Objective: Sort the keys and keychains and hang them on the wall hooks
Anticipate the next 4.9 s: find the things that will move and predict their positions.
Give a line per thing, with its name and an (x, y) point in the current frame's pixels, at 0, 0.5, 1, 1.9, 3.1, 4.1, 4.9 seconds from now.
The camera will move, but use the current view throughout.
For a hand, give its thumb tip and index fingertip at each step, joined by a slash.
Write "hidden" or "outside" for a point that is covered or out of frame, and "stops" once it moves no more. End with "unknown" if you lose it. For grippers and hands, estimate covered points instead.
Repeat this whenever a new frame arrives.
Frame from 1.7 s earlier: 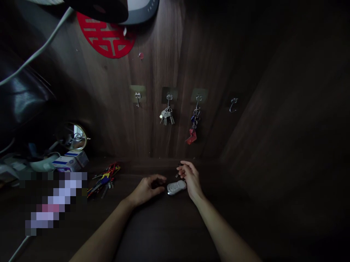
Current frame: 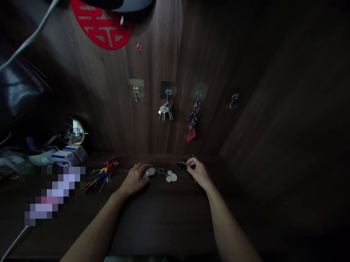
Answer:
blue key with dark fob: hidden hidden (202, 174) (174, 173) (160, 170) (200, 152) (227, 118)
left hand: (146, 177)/(152, 168) (151, 174)/(152, 167) (151, 170)/(152, 167) (159, 173)/(160, 164) (161, 170)/(161, 170) (165, 175)/(164, 175) (165, 174)/(164, 175)
right hand: (188, 167)/(187, 165) (197, 166)/(194, 163) (210, 163)/(206, 162) (178, 164)/(178, 166) (163, 169)/(163, 171) (206, 143)/(205, 145) (233, 108)/(234, 110)

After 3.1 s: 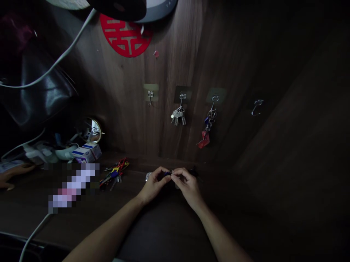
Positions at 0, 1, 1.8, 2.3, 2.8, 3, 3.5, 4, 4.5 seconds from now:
blue key with dark fob: (170, 175) (215, 162) (248, 126) stops
black-headed keys on a clip: (194, 174) (194, 174) (194, 174) (194, 174) (194, 174) (194, 174) (192, 173) (188, 179) (181, 181)
left hand: (171, 176)/(171, 176) (175, 182)/(174, 182) (175, 181)/(173, 182) (175, 182)/(173, 182) (174, 183)/(174, 183) (174, 183)/(174, 183) (175, 186)/(175, 187) (175, 185)/(175, 186) (173, 181)/(173, 173)
right hand: (173, 175)/(173, 178) (222, 152)/(221, 154) (256, 115)/(257, 117) (245, 134)/(243, 136) (210, 161)/(210, 160) (203, 164)/(202, 164) (196, 173)/(190, 167) (189, 171)/(188, 171) (181, 171)/(182, 171)

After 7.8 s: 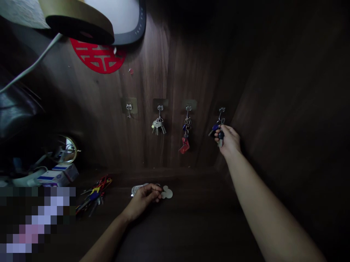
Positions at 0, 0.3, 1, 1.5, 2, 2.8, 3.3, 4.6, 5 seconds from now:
left hand: (161, 192)/(162, 192) (161, 192)/(161, 192) (161, 193)/(161, 192) (156, 188)/(157, 189) (137, 176)/(138, 176) (146, 196)/(148, 185) (151, 190)/(145, 182) (156, 187)/(160, 183) (154, 185)/(155, 184)
right hand: (221, 124)/(221, 127) (221, 128)/(221, 132) (204, 156)/(206, 155) (179, 172)/(180, 172) (169, 181)/(167, 181) (163, 195)/(158, 188) (161, 192)/(158, 188) (165, 177)/(166, 180) (160, 180)/(161, 182)

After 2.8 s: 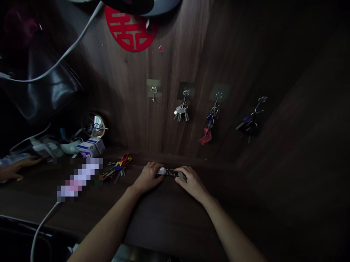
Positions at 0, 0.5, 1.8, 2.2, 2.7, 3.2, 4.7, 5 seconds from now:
white car-shaped keychain with mouse charm: (167, 172) (167, 170) (173, 175) (172, 176) (169, 178) (178, 173) (251, 131) (252, 133)
left hand: (162, 177)/(164, 168) (168, 172)/(162, 164) (174, 170)/(177, 167) (173, 168)/(173, 168) (170, 166)/(170, 169) (169, 166)/(170, 166) (172, 172)/(172, 175) (171, 173)/(172, 175)
right hand: (178, 179)/(174, 173) (177, 176)/(174, 172) (184, 163)/(184, 166) (179, 165)/(179, 167) (179, 165)/(177, 167) (187, 161)/(184, 163) (260, 124)/(260, 123) (250, 141)/(256, 141)

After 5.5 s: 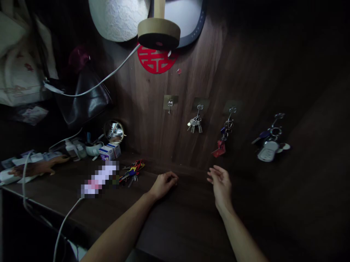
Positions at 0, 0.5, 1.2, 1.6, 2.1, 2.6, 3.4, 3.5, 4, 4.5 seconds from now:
bunch of keys with colorful cords: (131, 172) (128, 176) (175, 180) (175, 185) (173, 187) (170, 187) (170, 192) (169, 191) (171, 193) (165, 190)
key on a black strap clip: hidden hidden hidden hidden hidden hidden (179, 177) (179, 176) (176, 171) (169, 148)
left hand: (177, 178)/(178, 181) (153, 173)/(149, 163) (182, 193)/(188, 186) (176, 181)/(174, 187) (172, 178)/(177, 175) (165, 175)/(169, 172) (181, 185)/(181, 174) (181, 185)/(182, 176) (174, 173)/(174, 170) (170, 145)/(170, 146)
right hand: (211, 170)/(214, 167) (201, 178)/(199, 176) (193, 189)/(186, 179) (193, 183)/(190, 185) (184, 184)/(183, 183) (179, 187)/(179, 186) (186, 177)/(184, 177) (185, 177)/(184, 177) (184, 181)/(181, 178) (178, 187)/(176, 185)

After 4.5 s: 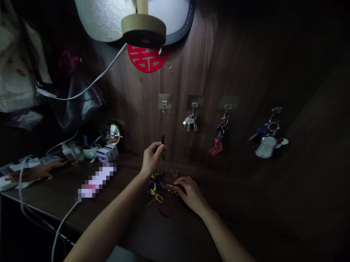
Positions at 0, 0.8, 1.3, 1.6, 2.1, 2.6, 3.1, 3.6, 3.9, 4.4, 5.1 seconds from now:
bunch of keys with colorful cords: (161, 191) (161, 191) (161, 191) (161, 191) (161, 191) (164, 192) (166, 193) (171, 198) stops
key on a black strap clip: (164, 148) (163, 119) (163, 123) stops
left hand: (164, 145)/(165, 146) (164, 122)/(164, 124) (163, 144)/(162, 143) (164, 166)/(164, 164) (152, 171)/(154, 169) (157, 175)/(156, 179) (164, 177)/(166, 175) (177, 193)/(172, 198) (174, 189)/(168, 195) (171, 185)/(171, 186) (169, 185)/(168, 186)
right hand: (174, 187)/(173, 185) (176, 186)/(174, 187) (175, 186)/(173, 186) (178, 186)/(175, 187) (185, 184)/(181, 185) (180, 187)/(177, 185) (182, 181)/(176, 175) (182, 183)/(176, 177) (184, 182)/(181, 179) (183, 182)/(181, 183) (181, 183)/(175, 179)

